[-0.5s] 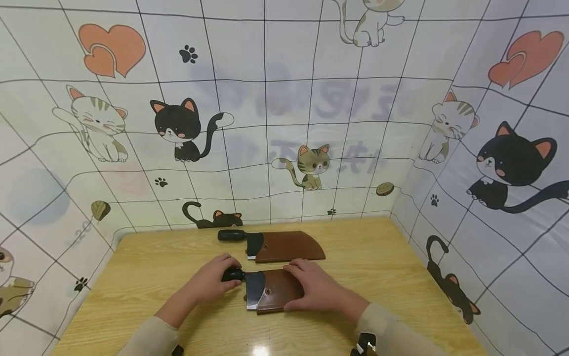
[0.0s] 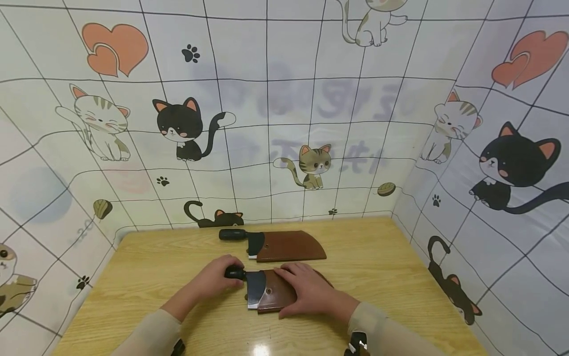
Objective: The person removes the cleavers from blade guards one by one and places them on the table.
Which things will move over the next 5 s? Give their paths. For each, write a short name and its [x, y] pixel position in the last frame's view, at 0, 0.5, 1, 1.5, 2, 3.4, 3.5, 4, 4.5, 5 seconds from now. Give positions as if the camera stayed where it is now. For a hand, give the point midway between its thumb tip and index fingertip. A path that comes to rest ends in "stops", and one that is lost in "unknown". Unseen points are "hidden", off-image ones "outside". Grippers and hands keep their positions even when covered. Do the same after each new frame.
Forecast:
black-handled cleaver: [256, 286] [256, 282] [256, 282] [257, 283] [258, 280] [253, 281] [252, 281] [249, 280] stops
brown leather blade guard: [294, 291] [295, 285] [297, 286] [298, 287] [299, 286] [310, 281] [310, 281] [314, 281] [319, 280] [321, 282]
left hand: [247, 277] [246, 272] [245, 273] [246, 273] [246, 271] [238, 270] [238, 270] [236, 267] [232, 268] [231, 269]
right hand: [279, 292] [280, 286] [281, 287] [283, 288] [283, 287] [295, 283] [296, 283] [300, 284] [305, 283] [307, 284]

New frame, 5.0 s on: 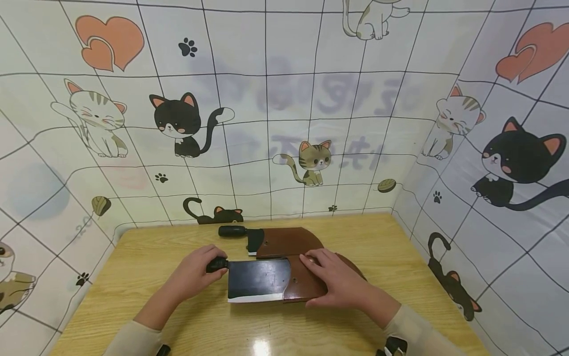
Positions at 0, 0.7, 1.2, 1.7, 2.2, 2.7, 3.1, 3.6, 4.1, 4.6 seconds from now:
black-handled cleaver: [244, 278] [241, 279] [235, 280] [225, 282] [221, 284] [220, 285] stops
brown leather blade guard: [321, 279] [324, 279] [332, 277] [339, 277] [346, 278] [349, 278] [348, 280] [345, 282] stops
left hand: [230, 266] [227, 266] [220, 268] [211, 271] [206, 272] [203, 273] [204, 274] [205, 276] stops
right hand: [307, 281] [309, 282] [319, 279] [327, 277] [336, 278] [339, 279] [338, 281] [334, 283] stops

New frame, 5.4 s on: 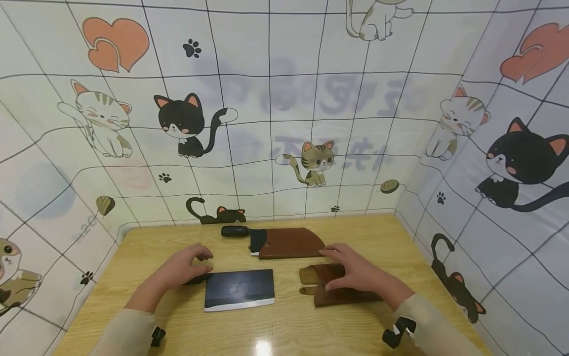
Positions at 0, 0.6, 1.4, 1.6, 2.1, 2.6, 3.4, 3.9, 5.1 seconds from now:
brown leather blade guard: [293, 242] [293, 242] [291, 244] [292, 243] [293, 243] [296, 239] [300, 239] [301, 239] [308, 238]
left hand: [217, 263] [241, 234] [251, 230] [252, 230] [252, 231] [254, 227] [253, 226] [252, 227] [245, 228]
right hand: [326, 269] [301, 243] [279, 242] [276, 243] [274, 244] [276, 240] [279, 240] [280, 240] [288, 240]

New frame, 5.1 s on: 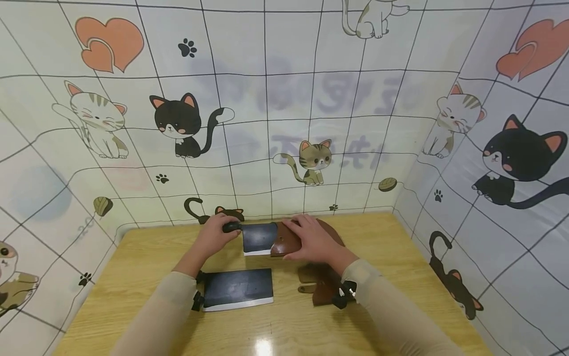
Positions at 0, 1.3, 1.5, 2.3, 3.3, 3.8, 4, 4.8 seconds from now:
black-handled cleaver: [256, 237] [250, 237] [250, 238] [243, 240] [239, 240] [233, 242] [232, 243] [225, 244]
brown leather blade guard: [306, 237] [312, 238] [312, 238] [317, 237] [324, 236] [328, 236] [330, 235] [338, 236]
left hand: [243, 227] [236, 229] [236, 229] [229, 230] [225, 230] [219, 231] [218, 232] [211, 234]
right hand: [286, 239] [292, 239] [292, 239] [297, 239] [303, 237] [310, 237] [311, 237] [320, 237]

